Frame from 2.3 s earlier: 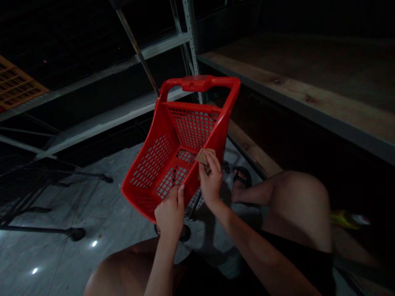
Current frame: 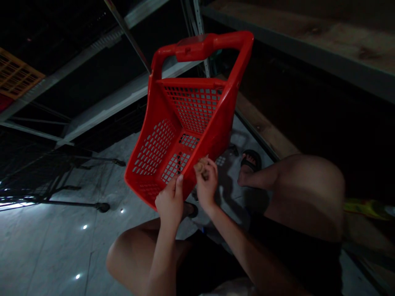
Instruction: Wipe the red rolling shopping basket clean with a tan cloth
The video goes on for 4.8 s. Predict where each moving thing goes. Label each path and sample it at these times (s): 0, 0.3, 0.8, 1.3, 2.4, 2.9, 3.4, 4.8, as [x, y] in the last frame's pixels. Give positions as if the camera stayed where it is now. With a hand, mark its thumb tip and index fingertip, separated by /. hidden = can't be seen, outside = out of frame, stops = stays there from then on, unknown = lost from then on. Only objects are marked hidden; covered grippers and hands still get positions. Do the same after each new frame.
red rolling shopping basket: [185, 127] [188, 127] [187, 121] [187, 116] [182, 118] stops
tan cloth: [202, 167] [236, 127] [201, 174] [205, 158] [222, 135] [221, 128] [219, 121] [196, 160]
left hand: [177, 179]/[179, 180] [179, 182]/[181, 182] [181, 171]/[183, 175] [183, 166]/[184, 172] [178, 162]/[181, 171] [178, 156]/[180, 165] [177, 162]/[180, 169] [173, 189]/[175, 174]
right hand: [198, 168]/[200, 168] [233, 134]/[238, 123] [194, 185]/[194, 173] [198, 169]/[198, 156] [223, 142]/[226, 131] unknown

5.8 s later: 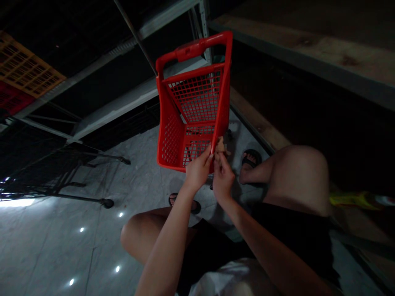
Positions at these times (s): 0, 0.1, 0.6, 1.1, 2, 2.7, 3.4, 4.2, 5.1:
red rolling shopping basket: [194, 109] [195, 108] [197, 104] [199, 105] [198, 104] [195, 118] [194, 122] [195, 121] [207, 134]
tan cloth: [220, 148] [223, 139] [224, 166] [223, 173] [226, 150] [226, 158] [233, 158] [241, 159] [239, 186]
left hand: [211, 156]/[211, 144] [212, 157]/[212, 145] [215, 159]/[216, 145] [218, 155]/[219, 143] [195, 165]/[193, 160] [215, 175]/[208, 175] [232, 182]/[222, 180] [224, 181]/[224, 175] [188, 156]/[189, 145]
right hand: [216, 161]/[217, 152] [219, 145]/[221, 135] [221, 166]/[223, 161] [221, 173]/[222, 169] [222, 154]/[222, 149] [234, 163]/[223, 158] unknown

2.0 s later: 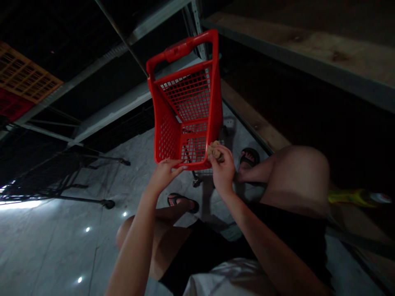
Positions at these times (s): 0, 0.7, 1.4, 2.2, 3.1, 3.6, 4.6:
red rolling shopping basket: [188, 105] [185, 120] [185, 123] [184, 123] [196, 136] [204, 147] [195, 149]
tan cloth: [215, 150] [215, 159] [222, 159] [231, 159] [227, 186] [190, 167] [171, 167]
left hand: [187, 166]/[186, 161] [206, 176]/[200, 176] [222, 182]/[214, 181] [214, 182]/[215, 175] [178, 158]/[179, 147] [178, 163]/[166, 147] [163, 169]/[151, 153]
right hand: [211, 155]/[212, 150] [223, 163]/[212, 159] unknown

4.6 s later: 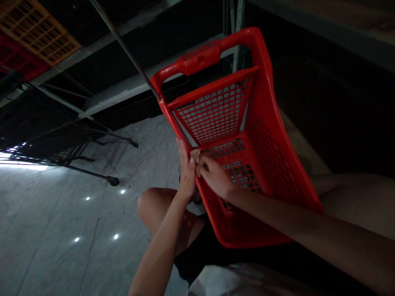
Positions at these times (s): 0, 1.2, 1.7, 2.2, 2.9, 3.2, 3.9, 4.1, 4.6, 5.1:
tan cloth: [197, 159] [187, 140] [183, 139] [186, 143] [189, 148] [183, 142] [188, 145] [190, 154] [188, 152] [191, 159]
left hand: [192, 159]/[181, 139] [184, 130]/[187, 113] [182, 143]/[180, 152] [183, 143]/[179, 155] [182, 142]/[178, 154] [180, 142]/[176, 154] [183, 143]/[178, 152] [182, 144]/[178, 153] [181, 143]/[178, 153] [180, 140]/[178, 149]
right hand: [195, 165]/[189, 161] [183, 137]/[181, 133] [176, 140]/[177, 136] unknown

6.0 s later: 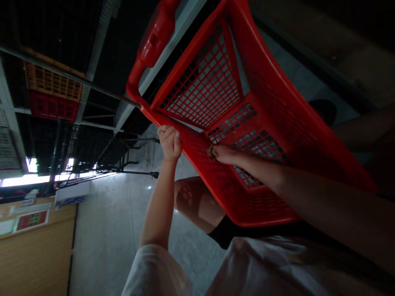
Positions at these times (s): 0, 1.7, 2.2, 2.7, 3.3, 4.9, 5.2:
red rolling shopping basket: [235, 122] [231, 121] [232, 119] [221, 118] [208, 138] [207, 131] [206, 133]
tan cloth: [211, 152] hidden [226, 181] [234, 145] [240, 119] [213, 138] [238, 111]
left hand: [177, 133]/[180, 143] [174, 136]/[178, 144] [178, 130]/[181, 136] [186, 133]/[187, 139] [184, 146]/[185, 154] stops

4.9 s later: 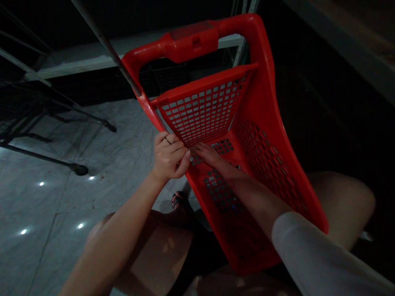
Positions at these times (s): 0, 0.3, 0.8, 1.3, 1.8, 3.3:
tan cloth: [195, 153] [223, 139] [225, 153] [227, 168] [205, 170] hidden
left hand: [188, 153]/[186, 160] [188, 152]/[185, 160] [185, 152]/[181, 156] [202, 187]/[192, 186] [196, 215]/[194, 210] [200, 211]/[195, 208]
right hand: [201, 152]/[192, 150] [227, 139]/[223, 140] [228, 147]/[226, 148] [225, 173]/[225, 170] [204, 169]/[203, 170] unknown

